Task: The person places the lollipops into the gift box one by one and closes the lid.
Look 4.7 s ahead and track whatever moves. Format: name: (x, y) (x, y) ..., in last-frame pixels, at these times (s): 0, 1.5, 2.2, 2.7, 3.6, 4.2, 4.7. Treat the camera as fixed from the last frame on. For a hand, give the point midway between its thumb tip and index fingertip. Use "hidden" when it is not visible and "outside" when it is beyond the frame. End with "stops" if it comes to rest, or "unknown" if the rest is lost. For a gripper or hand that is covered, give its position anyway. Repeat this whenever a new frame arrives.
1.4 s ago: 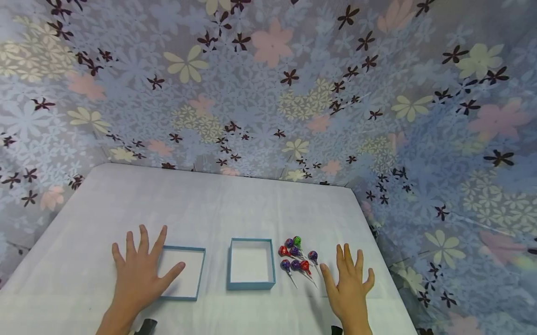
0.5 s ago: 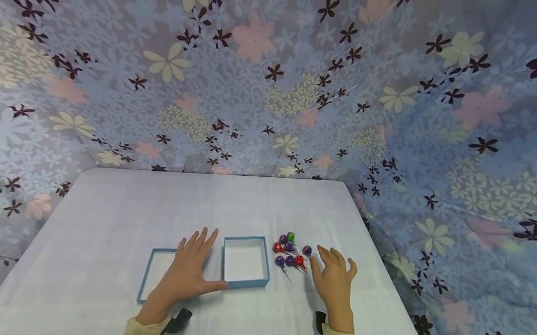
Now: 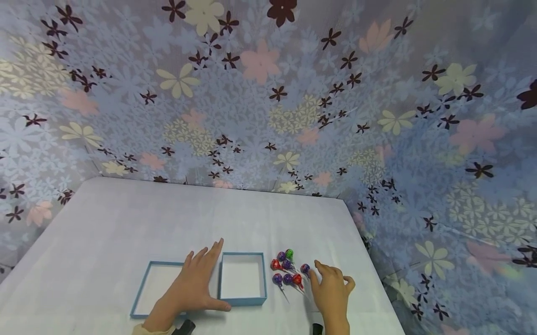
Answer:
purple lollipop: (305, 270) (306, 269) (309, 264) (298, 262) (274, 260) (258, 260) (245, 263)
right hand: (318, 265) (312, 266) (314, 262) (302, 260) (278, 256) (262, 256) (250, 258)

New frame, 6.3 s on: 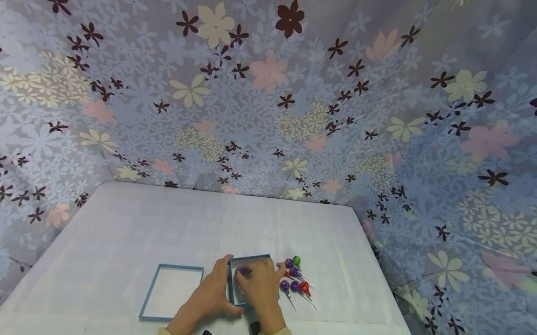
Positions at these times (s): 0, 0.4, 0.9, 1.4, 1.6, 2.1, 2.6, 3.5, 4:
right hand: (247, 267) (245, 269) (246, 271) (247, 272) (248, 272) (248, 268) (258, 264) (294, 263) (309, 269)

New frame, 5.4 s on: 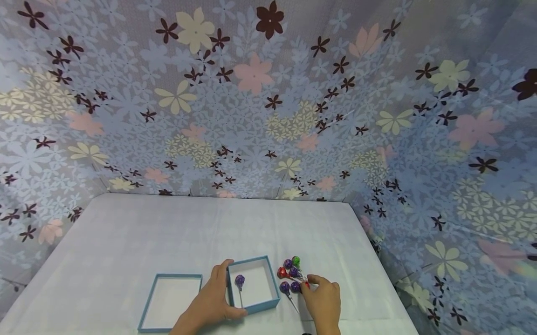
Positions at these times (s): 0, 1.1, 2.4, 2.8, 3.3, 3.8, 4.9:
red lollipop: (305, 284) (306, 284) (291, 272) (271, 270) (254, 269) (246, 274) (248, 276)
right hand: (313, 279) (313, 280) (296, 267) (275, 265) (257, 265) (250, 269) (254, 270)

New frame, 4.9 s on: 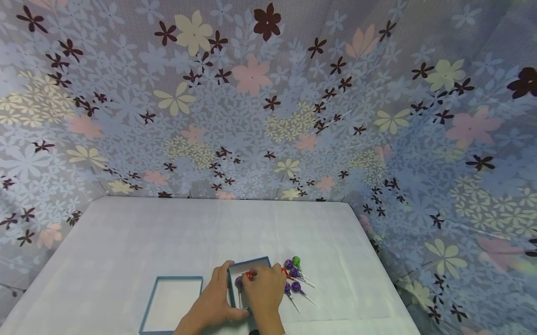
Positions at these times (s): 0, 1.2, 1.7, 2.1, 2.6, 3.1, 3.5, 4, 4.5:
right hand: (254, 271) (252, 273) (252, 273) (251, 269) (268, 263) (283, 267) (288, 272) (292, 277) (292, 278)

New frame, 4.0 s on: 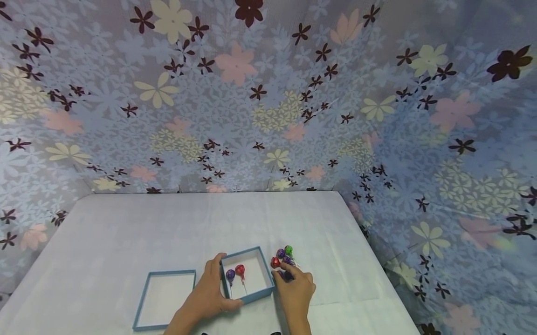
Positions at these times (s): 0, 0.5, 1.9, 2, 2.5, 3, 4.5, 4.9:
purple lollipop: hidden (279, 275) (279, 275) (279, 275) (280, 271) (283, 265) (247, 263) (246, 264)
right hand: (283, 266) (284, 268) (286, 271) (285, 270) (286, 267) (288, 263) (252, 260) (252, 261)

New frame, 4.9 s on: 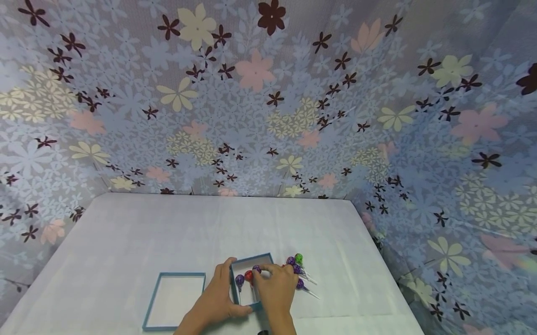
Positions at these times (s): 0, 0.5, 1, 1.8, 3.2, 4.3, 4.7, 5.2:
right hand: (263, 267) (263, 267) (263, 267) (263, 270) (263, 270) (291, 262) (299, 270) (299, 273)

